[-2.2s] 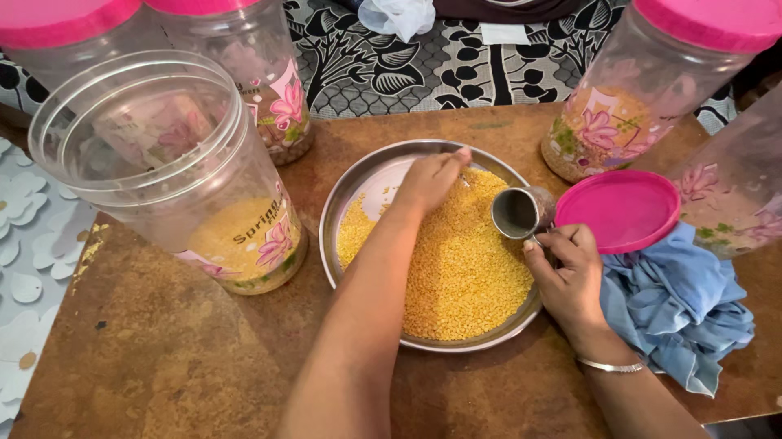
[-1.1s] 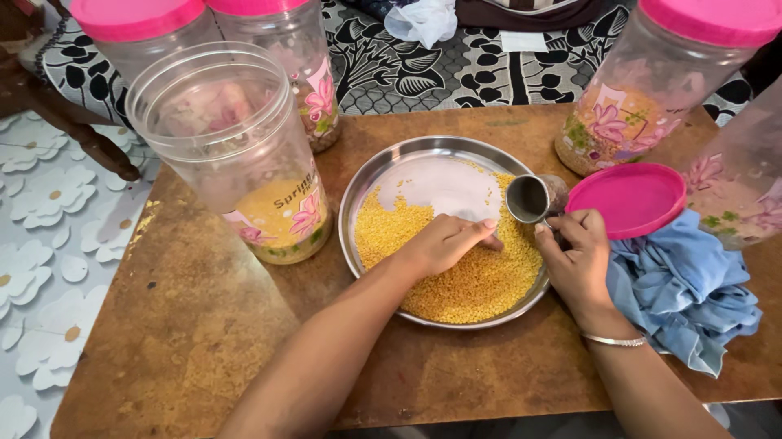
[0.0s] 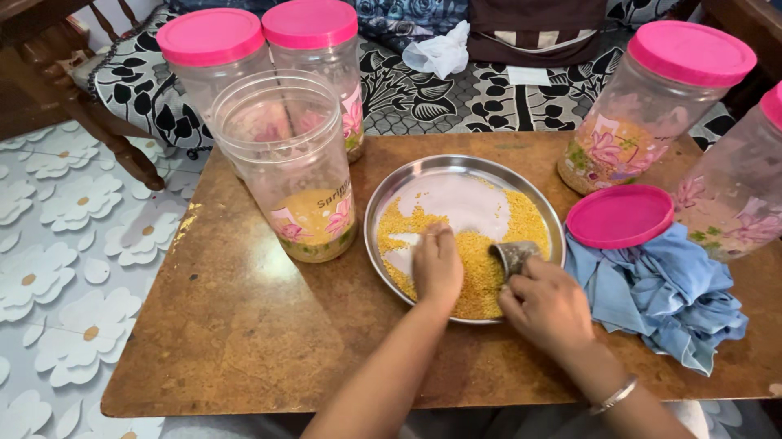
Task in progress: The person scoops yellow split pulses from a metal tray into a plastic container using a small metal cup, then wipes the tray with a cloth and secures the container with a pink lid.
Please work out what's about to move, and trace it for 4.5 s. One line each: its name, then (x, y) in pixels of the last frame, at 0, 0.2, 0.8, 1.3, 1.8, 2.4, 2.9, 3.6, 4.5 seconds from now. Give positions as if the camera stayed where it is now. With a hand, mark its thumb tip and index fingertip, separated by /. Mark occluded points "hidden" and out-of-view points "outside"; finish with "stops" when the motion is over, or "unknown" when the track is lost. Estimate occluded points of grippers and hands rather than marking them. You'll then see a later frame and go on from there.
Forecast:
small metal cup: (516, 259) (498, 263) (500, 245) (488, 194) (491, 201) stops
left hand: (443, 228)/(442, 225) (455, 231)/(465, 224) (467, 229)/(464, 196) (426, 226)/(426, 205) (418, 220)/(418, 204) (413, 225)/(411, 209) (418, 215)/(423, 235) (431, 237)/(454, 227) (450, 150)/(481, 152)
right hand: (504, 289)/(517, 297) (487, 296)/(499, 302) (531, 260)/(522, 272) (515, 197)/(511, 204) (505, 244)/(511, 232) (456, 231)/(444, 223) (483, 226)/(462, 226) (491, 241)/(468, 233) (532, 151)/(522, 156)

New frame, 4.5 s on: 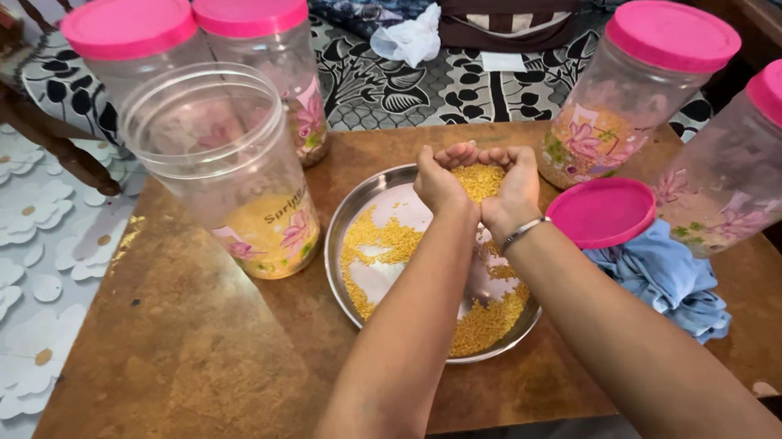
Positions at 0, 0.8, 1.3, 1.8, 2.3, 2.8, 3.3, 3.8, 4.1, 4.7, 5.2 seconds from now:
left hand: (424, 150)/(457, 151) (456, 135)/(475, 127) (395, 164)/(438, 187) (355, 224)/(375, 221) (364, 236)/(370, 219) (371, 242)/(362, 215) (372, 243)/(362, 215) (383, 242)/(372, 220) (383, 242)/(373, 223) (385, 242)/(374, 223) (410, 238)/(396, 227)
right hand: (512, 149)/(501, 155) (512, 133)/(480, 134) (511, 197)/(489, 218) (493, 248)/(483, 270) (417, 256)/(395, 249) (388, 216)/(381, 196) (401, 298)/(393, 288) (451, 311)/(426, 291) (447, 349)/(409, 293) (466, 231)/(444, 221) (487, 230)/(465, 225)

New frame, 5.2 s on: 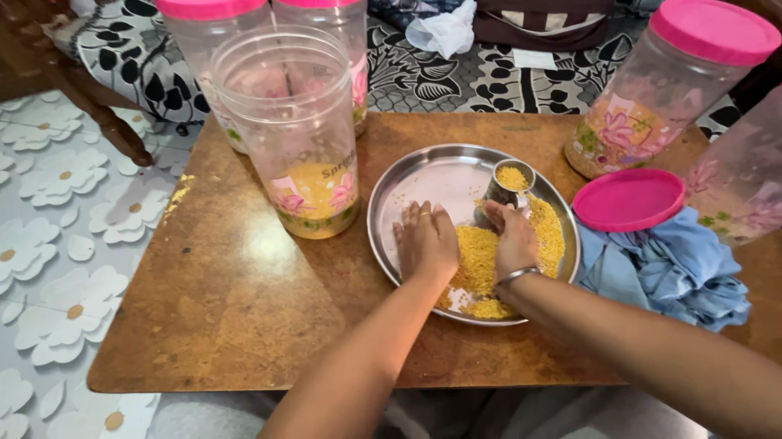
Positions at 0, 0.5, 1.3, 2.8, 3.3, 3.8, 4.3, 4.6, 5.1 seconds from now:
left hand: (438, 209)/(423, 201) (439, 202)/(460, 194) (463, 132)/(500, 131) (459, 178)/(456, 169) (486, 167)/(478, 141) (392, 203)/(376, 183) (350, 204)/(266, 192) (353, 206)/(264, 190) (361, 208)/(263, 191)
right hand: (510, 208)/(488, 203) (489, 207)/(465, 198) (562, 134)/(552, 141) (515, 178)/(476, 177) (516, 175)/(474, 163) (516, 202)/(520, 210) (520, 194)/(508, 210) (515, 195)/(507, 211) (529, 195)/(518, 211)

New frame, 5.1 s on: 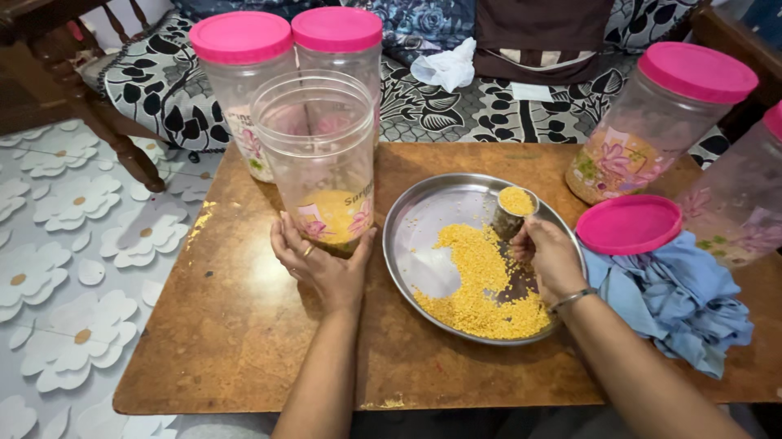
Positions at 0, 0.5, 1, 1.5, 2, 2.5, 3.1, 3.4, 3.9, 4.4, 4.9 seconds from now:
small metal cup: (513, 211) (488, 190) (413, 110) (399, 82) (375, 61) (341, 64) (499, 190) (527, 213) (529, 216) (524, 219) (527, 212)
left hand: (373, 231)/(283, 215) (364, 225)/(271, 196) (370, 233)/(278, 197) (372, 234)/(280, 197) (375, 235)/(284, 199) (373, 234)/(282, 199) (370, 237)/(275, 202) (372, 259)/(272, 215) (361, 313)/(281, 236) (404, 251)/(387, 247) (439, 216)/(427, 204)
right hand: (532, 219)/(522, 234) (526, 193)/(516, 210) (462, 112)/(451, 138) (435, 79)/(432, 108) (383, 103)/(403, 104) (395, 112)/(397, 106) (528, 213)/(522, 217) (558, 233)/(548, 238) (558, 239)/(548, 245) (546, 238)/(548, 243) (546, 237)/(550, 238)

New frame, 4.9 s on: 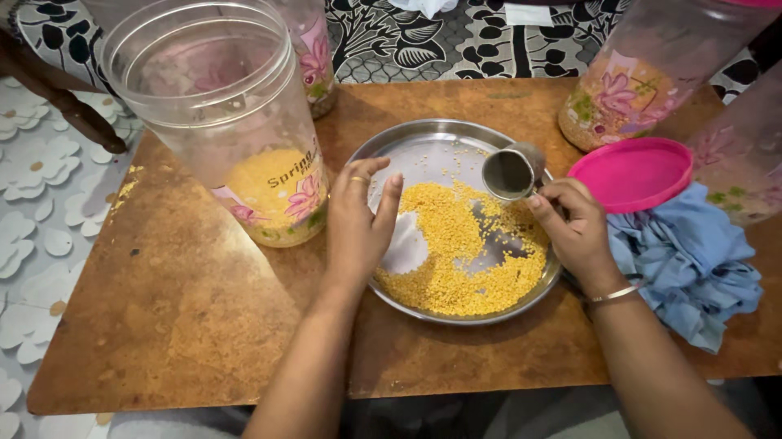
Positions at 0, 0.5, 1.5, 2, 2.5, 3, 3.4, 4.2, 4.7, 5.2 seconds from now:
small metal cup: (513, 171) (528, 164) (572, 146) (560, 156) (562, 150) (557, 154) (557, 159) (549, 168) (554, 175) (551, 158)
round steel tray: (452, 219) (453, 223) (466, 182) (467, 179) (472, 173) (471, 179) (471, 180) (468, 187) (462, 193) (462, 193)
left hand: (399, 181)/(386, 165) (377, 226)/(351, 199) (365, 194)/(347, 159) (368, 187)/(354, 151) (368, 172)/(356, 144) (370, 171)/(355, 146) (371, 172)/(362, 145) (370, 172)/(361, 148) (385, 173)/(387, 147) (428, 205)/(414, 164)
right hand: (534, 201)/(539, 202) (555, 188)/(551, 188) (589, 183)/(584, 187) (583, 188)/(577, 193) (587, 186)/(578, 188) (578, 185)/(572, 192) (579, 191)/(575, 197) (571, 197)/(571, 199) (569, 197)/(580, 195) (565, 182)/(564, 167)

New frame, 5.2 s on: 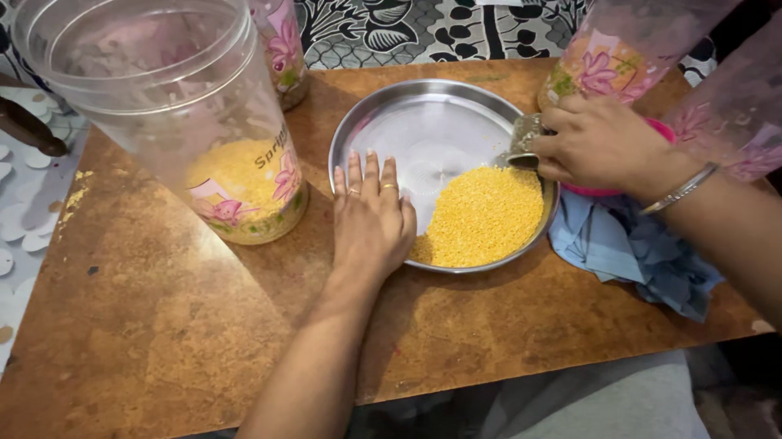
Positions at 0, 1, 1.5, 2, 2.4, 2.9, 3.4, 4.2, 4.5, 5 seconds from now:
small metal cup: (527, 141) (520, 210) (511, 222) (489, 233) (472, 245) (465, 251) (495, 233) (464, 164) (429, 155) (427, 156)
left hand: (405, 197)/(388, 156) (421, 209)/(410, 177) (430, 262)/(411, 219) (438, 270)/(438, 221) (434, 271)/(438, 233) (449, 261)/(447, 232) (460, 218)/(455, 197) (404, 190)/(405, 157) (379, 177)/(380, 150) (382, 180)/(378, 154)
right hand: (542, 166)/(540, 151) (541, 228)/(550, 221) (530, 243)/(538, 236) (512, 250)/(523, 243) (490, 259)/(519, 255) (481, 248)/(512, 246) (528, 207)/(536, 231) (514, 154)/(509, 179) (463, 142)/(461, 154) (431, 271)/(409, 223)

